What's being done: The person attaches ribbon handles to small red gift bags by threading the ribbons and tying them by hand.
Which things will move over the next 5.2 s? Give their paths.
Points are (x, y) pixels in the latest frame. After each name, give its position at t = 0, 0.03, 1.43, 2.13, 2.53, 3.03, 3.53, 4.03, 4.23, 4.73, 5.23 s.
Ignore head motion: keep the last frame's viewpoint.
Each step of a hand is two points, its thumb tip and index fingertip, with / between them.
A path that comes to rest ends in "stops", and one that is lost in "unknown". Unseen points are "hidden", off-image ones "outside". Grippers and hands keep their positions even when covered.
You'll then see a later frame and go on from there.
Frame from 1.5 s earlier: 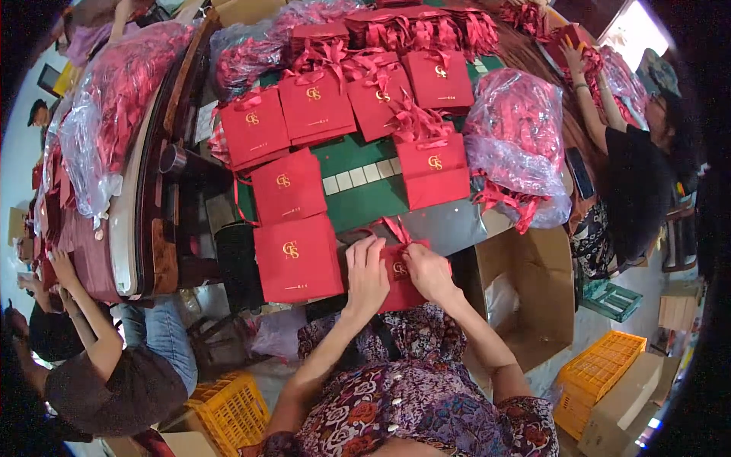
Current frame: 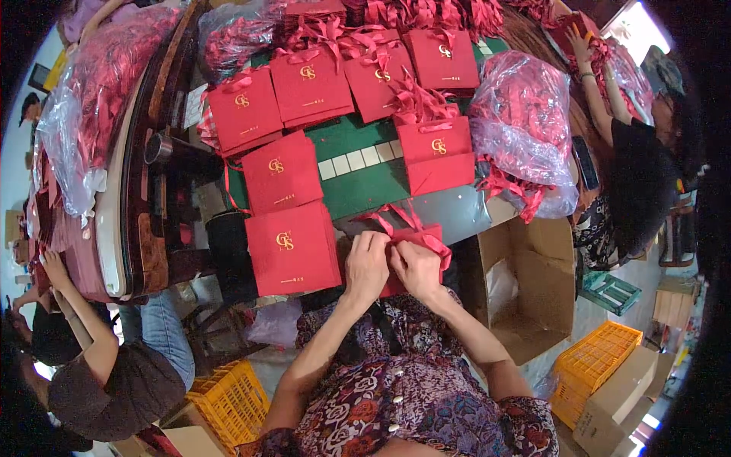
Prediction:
small red gift bag: (402, 260) (402, 262) (411, 273) (409, 276) (408, 274) (409, 265) (414, 282) (410, 290) (411, 288) (409, 254) (426, 165)
red satin ribbon: (427, 240) (427, 241) (416, 269) (416, 268) (416, 268) (420, 259) (427, 229) (424, 231) (420, 227) (412, 221) (422, 132)
left hand: (383, 248)/(384, 239) (383, 248)/(385, 240) (399, 250)/(387, 245) (394, 232)/(386, 233) (398, 235)/(393, 235) (399, 239)/(388, 230) (399, 271)/(397, 250) (399, 276)/(395, 255) (407, 278)/(396, 255) (398, 240)/(390, 222) (410, 150)/(399, 137)
right hand: (392, 252)/(402, 255) (392, 252)/(401, 256) (396, 223)/(395, 223) (409, 224)/(415, 220) (405, 231)/(403, 227) (417, 225)/(414, 224) (429, 202)/(427, 201) (426, 197)/(423, 198) (420, 196)/(417, 197) (455, 201)/(454, 194) (452, 219)/(452, 211)

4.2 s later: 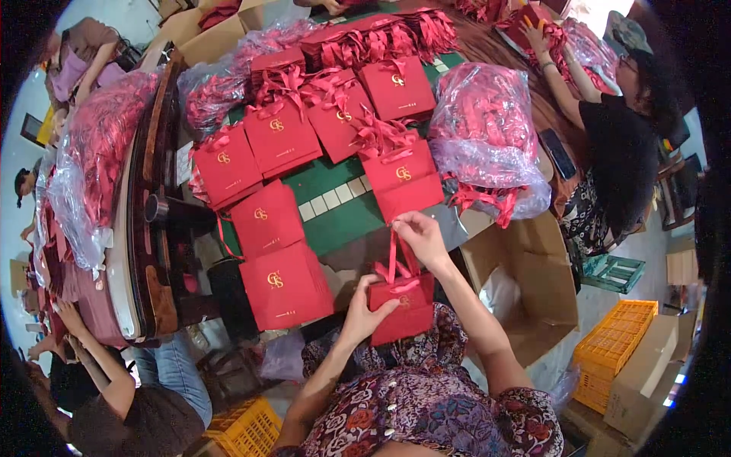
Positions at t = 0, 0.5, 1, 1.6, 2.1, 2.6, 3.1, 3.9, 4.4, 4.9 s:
small red gift bag: (401, 308) (393, 278) (399, 192) (409, 193) stops
red satin ribbon: (400, 251) (389, 247) (389, 163) (400, 160) stops
small red gift bag: (284, 286) (284, 286) (284, 286) (284, 286) (284, 286) (291, 287) (390, 298) (387, 296) (390, 290) (394, 290)
red satin ribbon: hidden hidden hidden hidden hidden (418, 237) (444, 235) (386, 268) (390, 269) (392, 269)
left hand: (395, 300)/(382, 280) (380, 266)/(371, 251) (380, 181)/(369, 170) (397, 222)/(373, 195) (292, 271)/(271, 243) (282, 267)/(272, 260) (386, 272)/(384, 268) (383, 277)/(378, 264) (383, 277)/(383, 265) (387, 277)/(385, 266)
right hand: (396, 223)/(394, 224) (432, 221)/(430, 214) (432, 239)/(430, 231) (471, 219)/(467, 207) (470, 213)/(468, 207) (396, 271)/(397, 266) (424, 282)/(427, 279) (395, 273)/(400, 268) stops

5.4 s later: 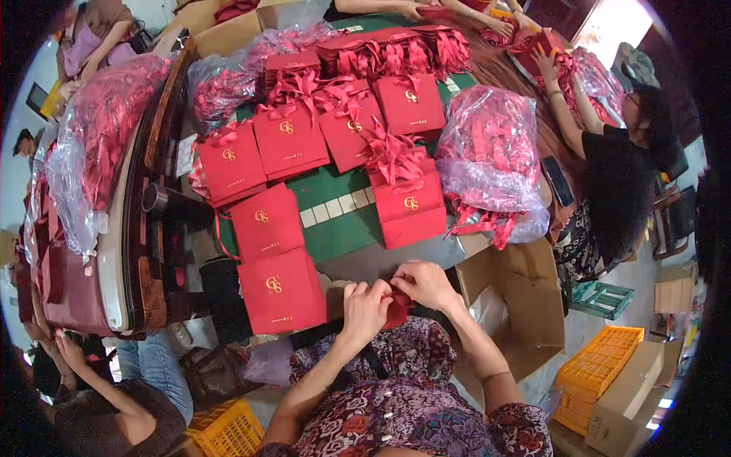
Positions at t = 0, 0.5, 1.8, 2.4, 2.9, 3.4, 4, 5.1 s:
small red gift bag: (391, 308) (390, 305) (387, 290) (376, 287) (376, 287) (383, 290) (391, 294) (392, 308)
red satin ribbon: (401, 298) (420, 301) (418, 283) (404, 281) (409, 266) (410, 264) (415, 267) (394, 298)
left hand: (390, 297)/(386, 292) (393, 299)/(393, 295) (385, 267)/(379, 257) (388, 306)/(388, 304) (381, 295)/(378, 288) (358, 275)/(353, 254) (370, 280)/(369, 270) (383, 289)/(380, 284)
right hand: (395, 282)/(400, 277) (400, 290)/(397, 287) (412, 266)/(414, 275) (420, 254)/(426, 250) (387, 303)/(386, 292) (381, 279)/(387, 276) (383, 281)/(390, 278) (391, 275)/(393, 273)

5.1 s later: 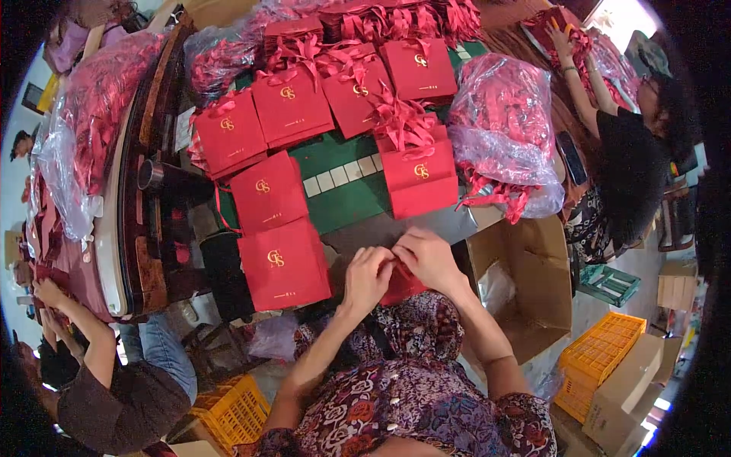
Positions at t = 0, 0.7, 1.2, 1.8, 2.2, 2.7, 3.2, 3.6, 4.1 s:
small red gift bag: (400, 282) (402, 285) (399, 288) (401, 288) (400, 280) (402, 273) (402, 281) (401, 298) (386, 287)
red satin ribbon: (402, 272) (407, 287) (402, 275) (403, 277) (403, 276) (409, 256) (415, 241) (422, 240) (387, 237)
left hand: (391, 262)/(388, 257) (395, 264)/(386, 258) (384, 245)/(377, 242) (391, 243)/(384, 238) (396, 244)/(391, 242) (395, 255)/(385, 234) (393, 282)/(385, 256) (392, 297)/(388, 273) (392, 289)/(377, 259)
right hand: (399, 247)/(401, 246) (394, 244)/(396, 242) (413, 229)/(421, 227) (408, 233)/(414, 231) (406, 234)/(405, 229) (420, 226)/(415, 227) (426, 217)/(421, 219) (433, 210)/(429, 212) (378, 260)/(388, 234)

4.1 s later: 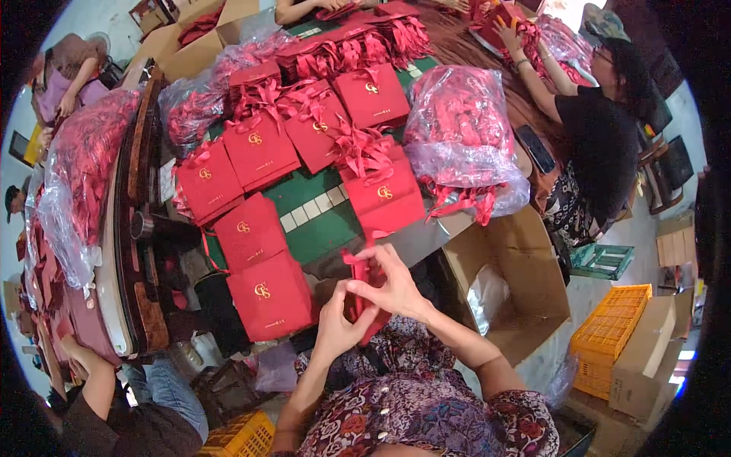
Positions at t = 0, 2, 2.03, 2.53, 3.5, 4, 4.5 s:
small red gift bag: (367, 305) (375, 286) (375, 286) (376, 285) (375, 298) (366, 282) (354, 282)
red satin ribbon: (361, 258) (341, 249) (341, 249) (341, 252) (352, 259) (343, 241) (343, 239)
red satin ribbon: hidden (430, 269) (430, 269) (432, 270) (418, 283) (384, 270) (381, 265)
left hand: (373, 307)/(355, 280) (368, 273)/(368, 264) (368, 273)/(368, 264) (370, 276)/(369, 268) (388, 291)/(383, 288) (364, 263)/(358, 259) (386, 284)/(375, 270)
right hand: (355, 281)/(361, 256) (378, 270)/(384, 266) (378, 271)/(384, 267) (379, 267)/(383, 261) (384, 256)/(383, 258) (399, 281)/(405, 274) (376, 254)/(377, 256)

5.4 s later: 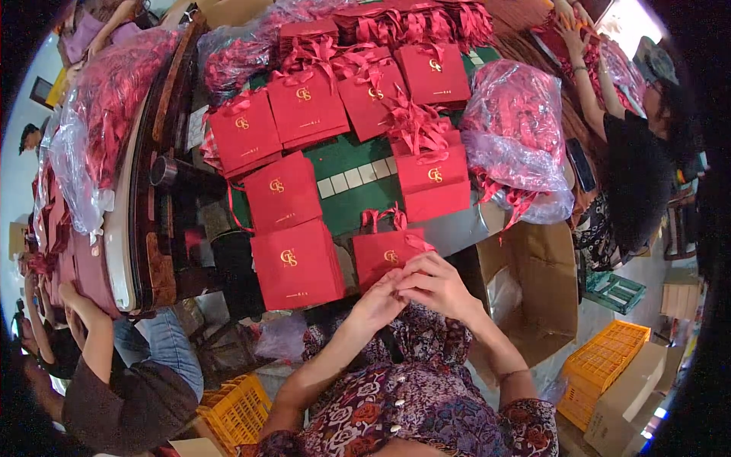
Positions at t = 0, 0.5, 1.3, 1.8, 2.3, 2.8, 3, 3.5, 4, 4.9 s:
small red gift bag: (388, 262) (388, 262) (399, 271) (403, 271) (406, 268) (406, 274) (407, 275) (404, 284) (404, 284) (411, 272)
red satin ribbon: (383, 216) (383, 216) (388, 219) (391, 220) (396, 221) (405, 229) (404, 228) (393, 232) (392, 231) (409, 236)
red satin ribbon: (420, 246) (423, 249) (428, 247) (430, 247) (432, 243) (405, 278) (407, 279) (408, 280) (408, 283) (419, 271)
left hand: (395, 277)/(403, 269) (391, 269)/(385, 257) (376, 256)/(375, 239) (378, 256)/(381, 250) (387, 263)/(384, 254) (385, 269)/(390, 265) (389, 267)/(390, 263) (388, 254)/(380, 254) (395, 253)/(387, 254) (405, 257)/(397, 240)
right hand: (405, 294)/(402, 284) (432, 282)/(436, 277) (387, 254)/(392, 252) (387, 256)/(393, 256) (398, 249)/(402, 245) (395, 258)/(395, 258) (392, 251)/(395, 251) (420, 223)/(421, 223) (411, 237)/(416, 237) (419, 246)/(418, 247)

